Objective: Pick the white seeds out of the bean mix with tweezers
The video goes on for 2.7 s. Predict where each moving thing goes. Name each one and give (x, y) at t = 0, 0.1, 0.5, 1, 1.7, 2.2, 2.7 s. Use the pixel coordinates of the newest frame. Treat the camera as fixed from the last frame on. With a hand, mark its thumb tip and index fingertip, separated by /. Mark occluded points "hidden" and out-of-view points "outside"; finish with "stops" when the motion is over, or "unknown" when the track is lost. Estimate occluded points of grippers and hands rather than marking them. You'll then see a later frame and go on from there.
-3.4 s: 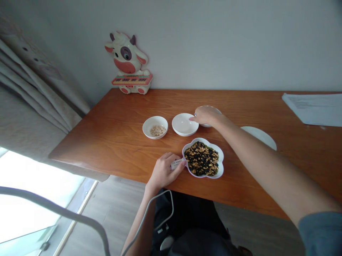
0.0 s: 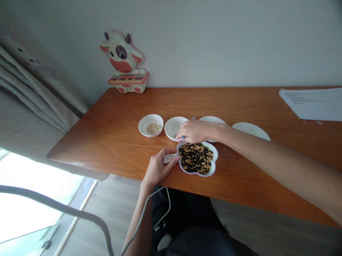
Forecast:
blue tweezers: (188, 130) (191, 130) (229, 133) (235, 141) (241, 108) (210, 118) (205, 131)
right hand: (180, 141)/(179, 144) (182, 138)/(180, 140) (210, 140)/(210, 143) (220, 145)/(217, 148) (236, 96)/(216, 97) (201, 108)/(200, 124) (201, 134)/(200, 138)

